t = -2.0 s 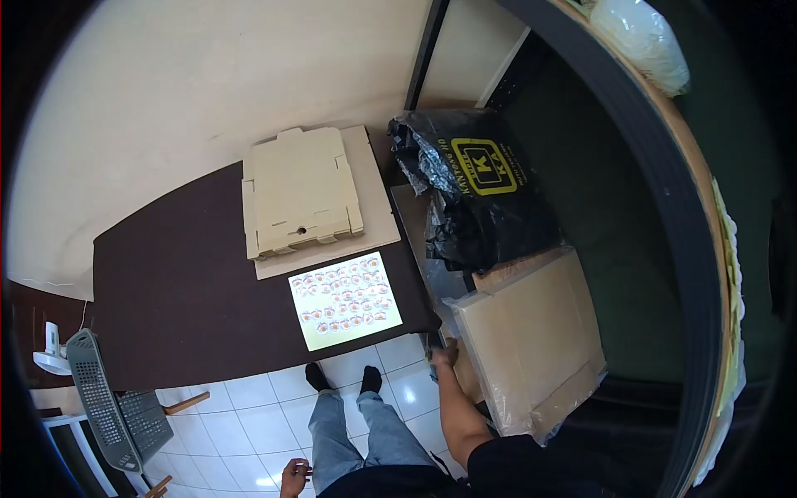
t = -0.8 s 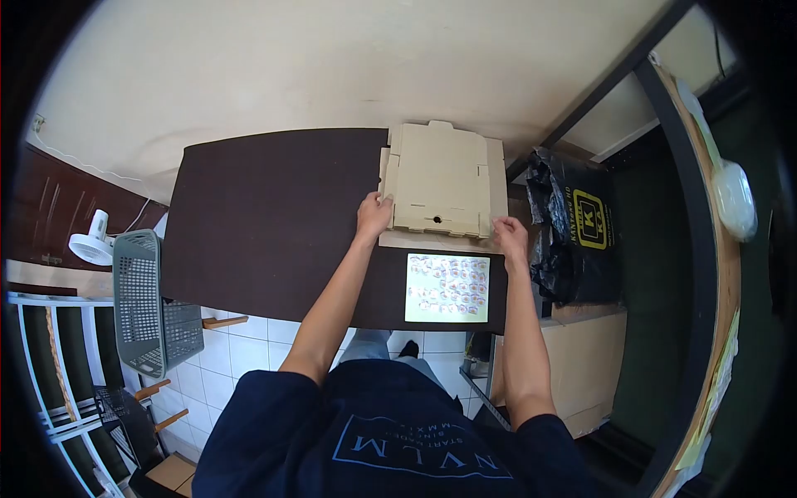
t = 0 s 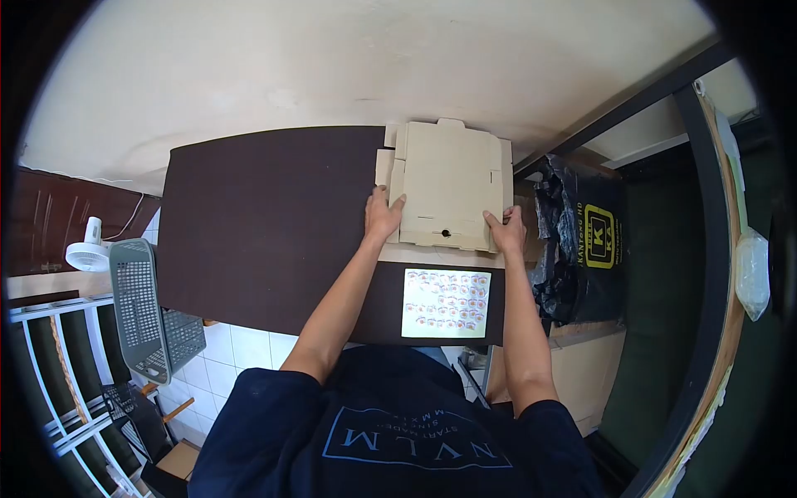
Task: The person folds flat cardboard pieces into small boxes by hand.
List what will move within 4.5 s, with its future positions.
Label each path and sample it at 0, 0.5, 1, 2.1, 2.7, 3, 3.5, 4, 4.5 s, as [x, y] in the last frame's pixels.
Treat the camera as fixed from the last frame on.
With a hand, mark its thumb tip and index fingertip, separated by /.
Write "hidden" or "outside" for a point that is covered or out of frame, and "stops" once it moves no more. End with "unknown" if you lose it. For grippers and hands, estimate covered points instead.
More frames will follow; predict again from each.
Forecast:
flat brown cardboard box blank: [448, 183] [450, 182] [399, 206] [284, 232] [287, 233] [286, 233] [289, 230] stops
left hand: [404, 199]/[388, 192] [399, 202]/[387, 194] [345, 224]/[345, 214] [261, 279]/[252, 263] [242, 278]/[247, 264] [250, 272]/[253, 264] [260, 269]/[265, 263] [251, 278]/[248, 257] [250, 261]/[244, 247]
right hand: [486, 213]/[503, 217] [492, 210]/[500, 213] [454, 241]/[462, 226] [317, 268]/[330, 242] [331, 260]/[333, 250] [340, 264]/[325, 255] [330, 258]/[325, 256] [348, 263]/[350, 248] [342, 252]/[351, 235]

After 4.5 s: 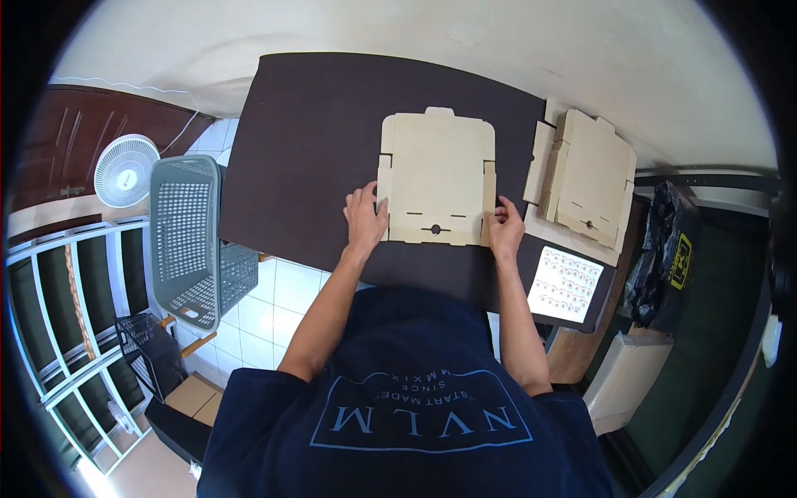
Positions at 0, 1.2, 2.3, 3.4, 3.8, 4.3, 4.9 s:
left hand: [376, 202]/[370, 184] [419, 217]/[405, 184] [417, 190]/[401, 161] [483, 228]/[488, 197] [480, 229]/[485, 198] [470, 222]/[482, 199] [469, 224]/[471, 196]
right hand: [489, 214]/[499, 198] [459, 218]/[477, 197] [472, 180]/[481, 164] [492, 183]/[493, 171] [490, 199]/[495, 185] [494, 244]/[499, 218] [483, 216]/[506, 220]

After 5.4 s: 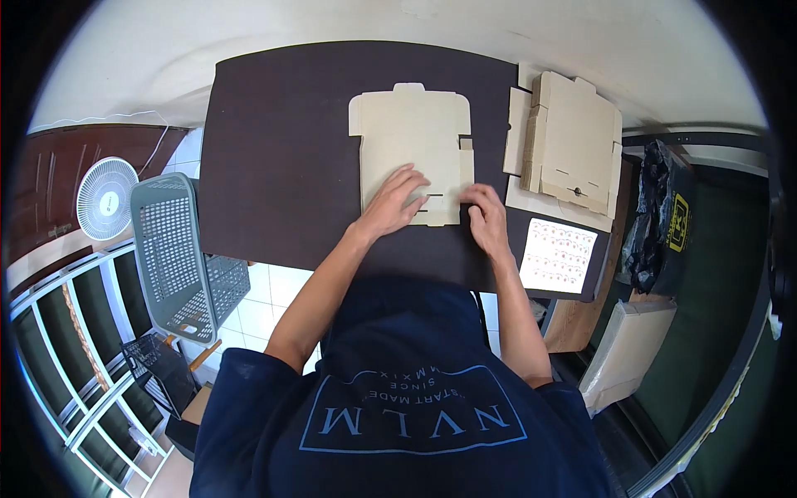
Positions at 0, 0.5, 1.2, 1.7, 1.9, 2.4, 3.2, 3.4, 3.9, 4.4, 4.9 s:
left hand: [424, 203]/[428, 184] [383, 227]/[382, 205] [383, 210]/[363, 186] [381, 212]/[366, 190] [376, 218]/[369, 206] [381, 192]/[363, 168] [386, 196]/[356, 167] [387, 195]/[356, 167] [345, 194]/[335, 184] [350, 223]/[358, 203] [362, 198]/[342, 184]
right hand: [471, 203]/[465, 195] [457, 227]/[461, 208] [406, 207]/[435, 164] [450, 208]/[473, 172] [458, 216]/[462, 193] [434, 182]/[453, 149] [417, 191]/[446, 144] [443, 190]/[468, 145] [432, 190]/[434, 166] [429, 225]/[432, 212] [428, 225]/[430, 211]

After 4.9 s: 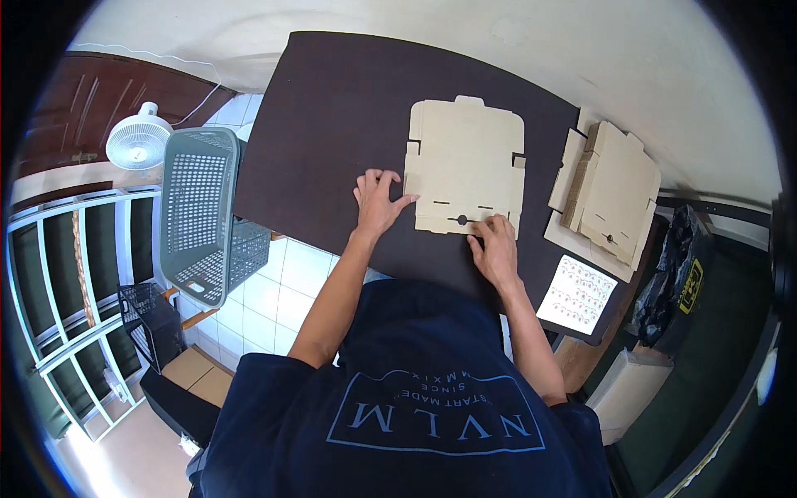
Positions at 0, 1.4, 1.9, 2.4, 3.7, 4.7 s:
flat brown cardboard box blank: [466, 167] [465, 167] [466, 174] [460, 216] [460, 220] [463, 211]
left hand: [414, 199]/[398, 181] [423, 142]/[409, 135] [422, 149]/[416, 141] [405, 232]/[422, 207] [427, 240]/[422, 212] [433, 185]/[430, 179]
right hand: [472, 239]/[476, 227] [506, 151]/[519, 147] [514, 161]/[517, 160] [522, 248]/[500, 207] [488, 220]/[505, 192] [505, 198]/[507, 184]

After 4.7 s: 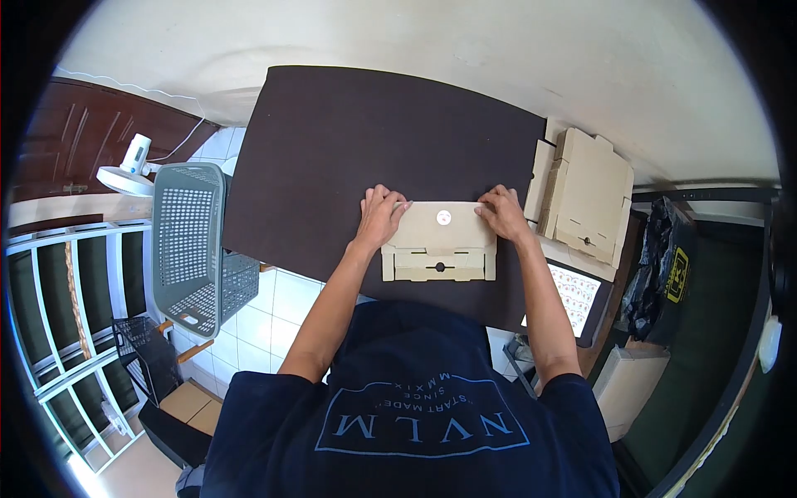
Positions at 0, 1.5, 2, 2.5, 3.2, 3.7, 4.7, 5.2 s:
left hand: [409, 209]/[405, 203] [411, 233]/[401, 199] [396, 204]/[407, 194] [395, 201]/[405, 192] [395, 184]/[385, 178] [447, 202]/[447, 176] [442, 198]/[444, 174] [389, 183]/[377, 170]
right hand: [479, 214]/[480, 201] [470, 217]/[486, 192] [441, 212]/[443, 195] [434, 204]/[434, 197] [475, 181]/[480, 178] [462, 178]/[469, 161] [469, 204]/[479, 189] [412, 202]/[417, 174]

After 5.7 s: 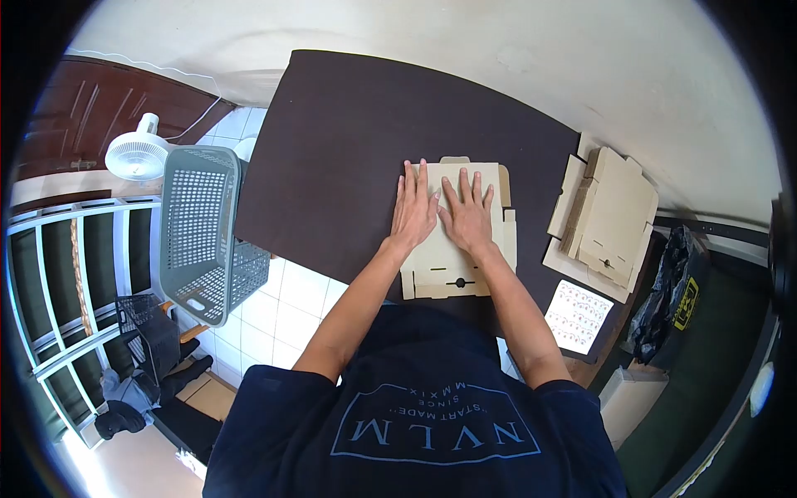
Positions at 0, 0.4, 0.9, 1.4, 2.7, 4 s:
left hand: [435, 194]/[420, 160] [441, 218]/[436, 179] [373, 224]/[370, 207] [398, 278]/[410, 266] [419, 260]/[417, 255] [430, 268]/[427, 259]
right hand: [439, 208]/[446, 179] [440, 208]/[446, 178] [499, 212]/[498, 198] [522, 280]/[515, 266] [476, 289]/[484, 275] [480, 278]/[478, 269]

